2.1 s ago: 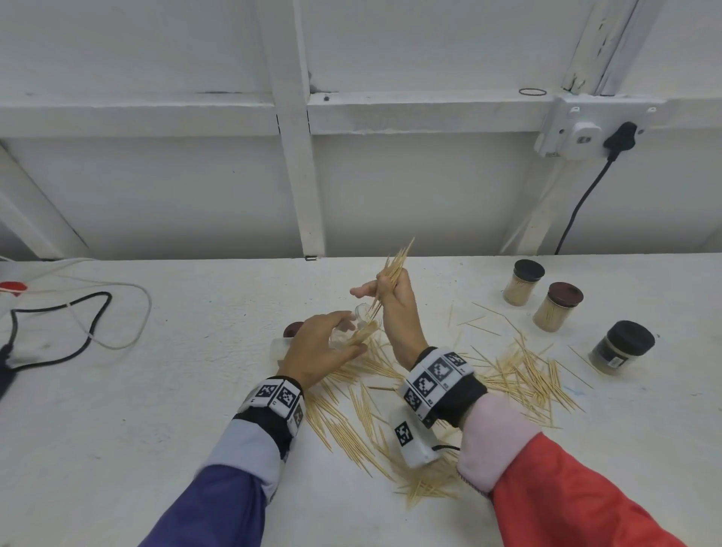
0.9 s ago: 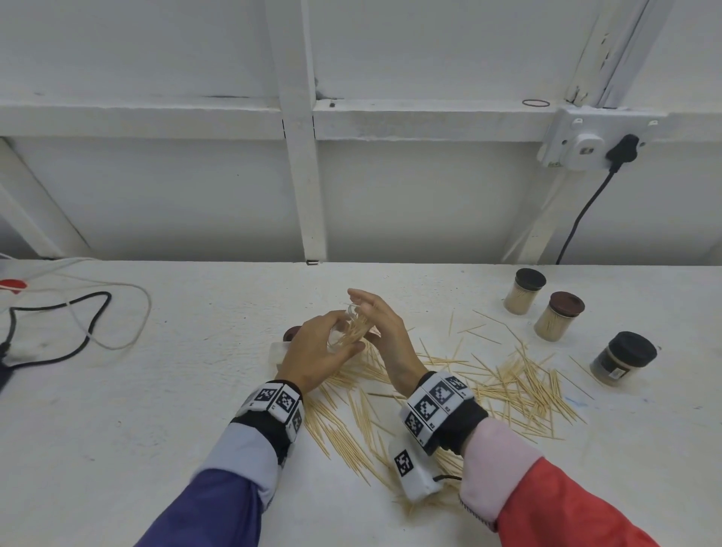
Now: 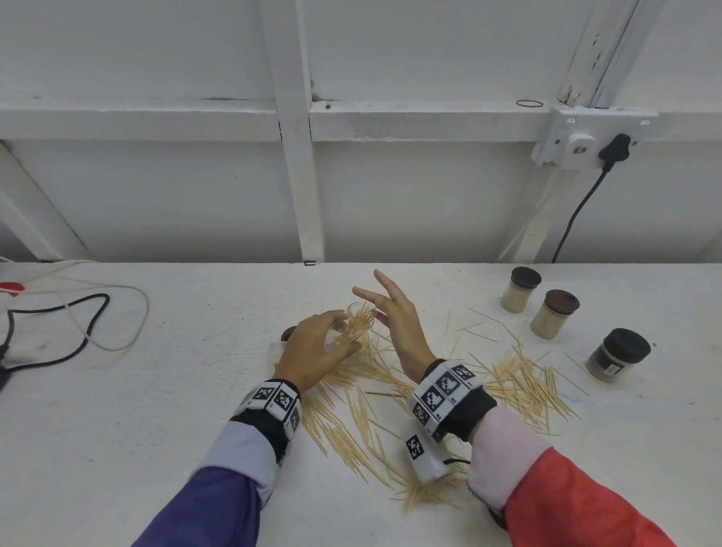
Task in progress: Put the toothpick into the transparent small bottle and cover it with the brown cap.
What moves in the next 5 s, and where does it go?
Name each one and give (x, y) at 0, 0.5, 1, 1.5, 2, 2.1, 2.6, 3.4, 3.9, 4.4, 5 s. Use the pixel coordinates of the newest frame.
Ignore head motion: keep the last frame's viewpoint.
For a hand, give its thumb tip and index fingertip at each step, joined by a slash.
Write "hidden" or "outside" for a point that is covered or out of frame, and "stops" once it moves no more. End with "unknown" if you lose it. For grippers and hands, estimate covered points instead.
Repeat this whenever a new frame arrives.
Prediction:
bunch of toothpicks: hidden hidden hidden hidden (438, 406) (438, 406) (438, 406) (423, 382) (427, 374) (420, 348) (412, 334)
left hand: (360, 342)/(348, 316) (358, 341)/(347, 312) (360, 339)/(342, 295) (364, 349)/(358, 315) (364, 347)/(353, 320) (364, 348)/(352, 321) (364, 349)/(352, 322) (364, 351)/(354, 324) (365, 351)/(354, 323) (360, 344)/(348, 310) (363, 351)/(353, 322)
right hand: (373, 294)/(358, 280) (361, 304)/(353, 295) (357, 319)/(361, 304) (367, 334)/(369, 314) (509, 348)/(521, 337) (513, 357)/(521, 347) (449, 369)/(435, 364) (443, 383)/(438, 387) (427, 365)/(428, 371) (409, 342)/(411, 349) (398, 328)/(396, 336)

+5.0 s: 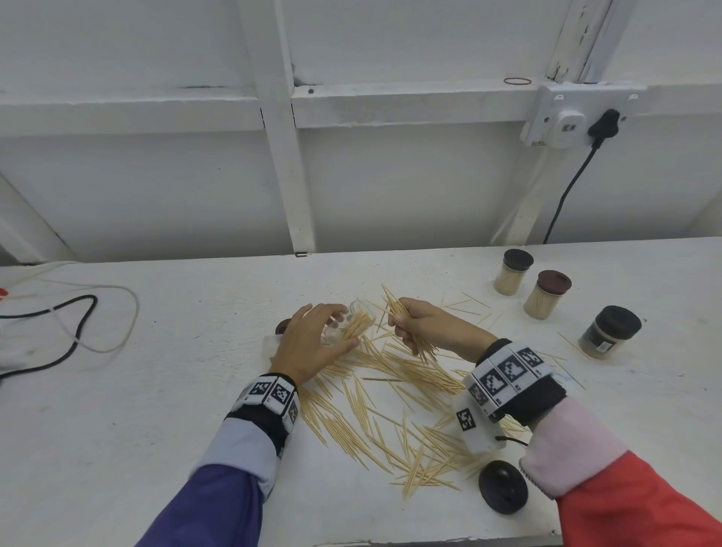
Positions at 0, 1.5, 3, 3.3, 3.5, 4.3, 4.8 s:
bunch of toothpicks: (406, 321) (367, 288) (356, 316) (351, 319) hidden hidden hidden
left hand: (358, 340)/(347, 312) (364, 341)/(349, 317) (363, 340)/(349, 314) (361, 337)/(349, 306) (354, 333)/(348, 303) (353, 337)/(346, 296) (356, 338)/(351, 303)
right hand: (392, 315)/(390, 323) (366, 280)/(358, 287) (372, 284)/(350, 283) (364, 293)/(348, 296) (359, 296)/(352, 299) (363, 340)/(364, 308) (367, 342)/(366, 308)

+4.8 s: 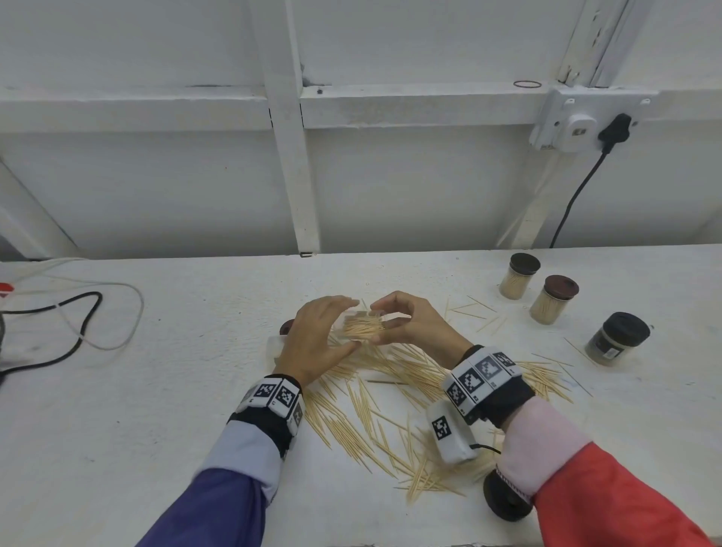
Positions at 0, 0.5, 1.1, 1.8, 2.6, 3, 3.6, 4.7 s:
bunch of toothpicks: hidden (402, 366) (407, 371) (405, 369) (414, 345) (408, 334) (377, 336) (368, 334)
left hand: (361, 340)/(356, 305) (360, 347)/(354, 315) (361, 348)/(355, 315) (360, 351)/(354, 317) (361, 348)/(355, 315) (362, 349)/(356, 316) (366, 356)/(362, 322) (368, 352)/(358, 318)
right hand: (372, 344)/(372, 310) (403, 402)/(423, 352) (420, 392)/(411, 366) (429, 359)/(431, 364) (415, 351)/(423, 362) (417, 341)/(420, 349) (400, 323)/(401, 333) (384, 328)/(380, 321)

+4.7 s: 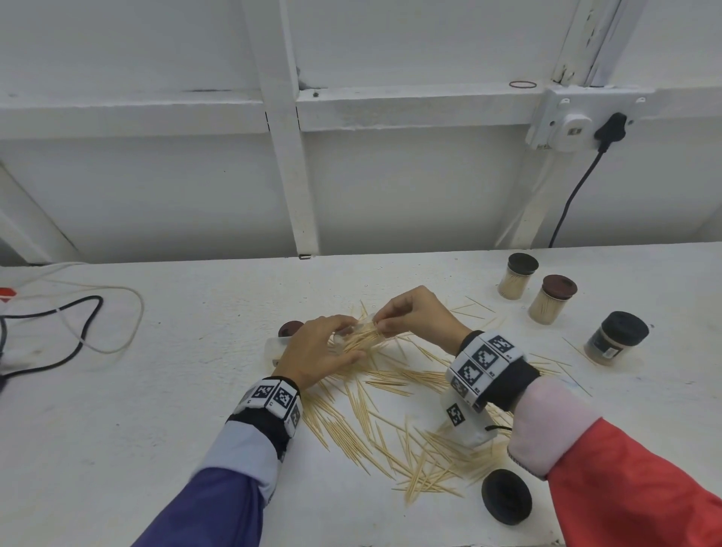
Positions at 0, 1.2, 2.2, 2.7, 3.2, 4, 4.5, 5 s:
bunch of toothpicks: hidden hidden hidden hidden (386, 374) (380, 368) (383, 369) (400, 357)
right hand: (381, 329)/(378, 322) (375, 341)/(373, 312) (476, 315)/(474, 311) (425, 323)/(408, 322) (380, 393)/(388, 343) (400, 367)/(402, 369) (404, 365)/(409, 371) (399, 359)/(403, 362)

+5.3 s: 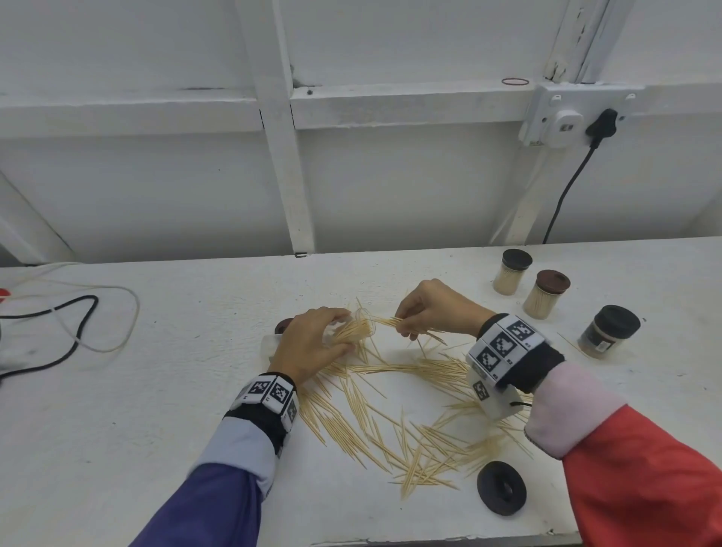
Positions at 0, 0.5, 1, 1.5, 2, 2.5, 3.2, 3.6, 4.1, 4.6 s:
small transparent bottle: (350, 328) (352, 330) (352, 331) (352, 330) (352, 325) (334, 305) (323, 300) (324, 300) (329, 303) (332, 305)
bunch of toothpicks: (394, 324) (379, 323) (361, 323) (358, 325) hidden hidden hidden hidden hidden hidden
left hand: (353, 343)/(346, 311) (356, 344)/(350, 310) (358, 346)/(350, 312) (357, 345)/(349, 311) (359, 340)/(349, 311) (345, 318)/(326, 298) (334, 311)/(310, 288) (334, 311)/(310, 290) (339, 315)/(316, 294) (342, 319)/(321, 296)
right hand: (400, 329)/(398, 331) (392, 323)/(393, 325) (372, 323)/(372, 318) (374, 318)/(369, 312) (368, 299)/(362, 294) (391, 310)/(390, 295) (368, 324)/(363, 321) (361, 325)/(344, 322) (375, 381)/(368, 359) (376, 372)/(377, 366)

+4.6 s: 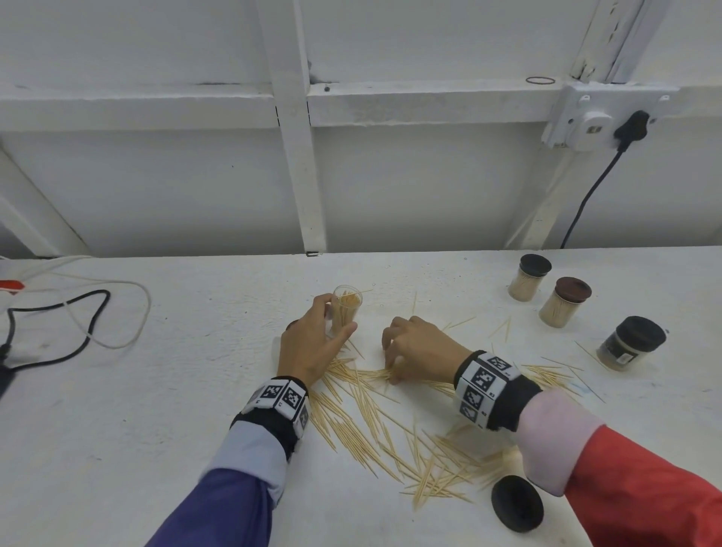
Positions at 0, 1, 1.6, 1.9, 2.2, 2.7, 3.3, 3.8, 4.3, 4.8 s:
small transparent bottle: (344, 308) (362, 332) (364, 331) (364, 328) (367, 331) (365, 331) (361, 332) (361, 332) (366, 333) (364, 316)
bunch of toothpicks: (381, 374) (393, 327) (375, 325) (381, 319) (380, 322) (379, 325) (372, 327) (367, 326) (371, 330) hidden
left hand: (355, 322)/(333, 298) (365, 349)/(359, 317) (369, 346)/(359, 316) (370, 343)/(358, 313) (372, 347)/(361, 316) (373, 348)/(361, 317) (372, 350)/(361, 317) (372, 349)/(360, 316) (373, 351)/(362, 317) (369, 337)/(354, 298)
right hand: (388, 377)/(389, 371) (402, 330)/(407, 339) (389, 316)/(391, 323) (399, 314)/(395, 314) (406, 316)/(395, 316) (397, 325)/(387, 312) (391, 325)/(378, 318) (381, 329)/(377, 316) (379, 321)/(378, 318) (369, 330)/(365, 300)

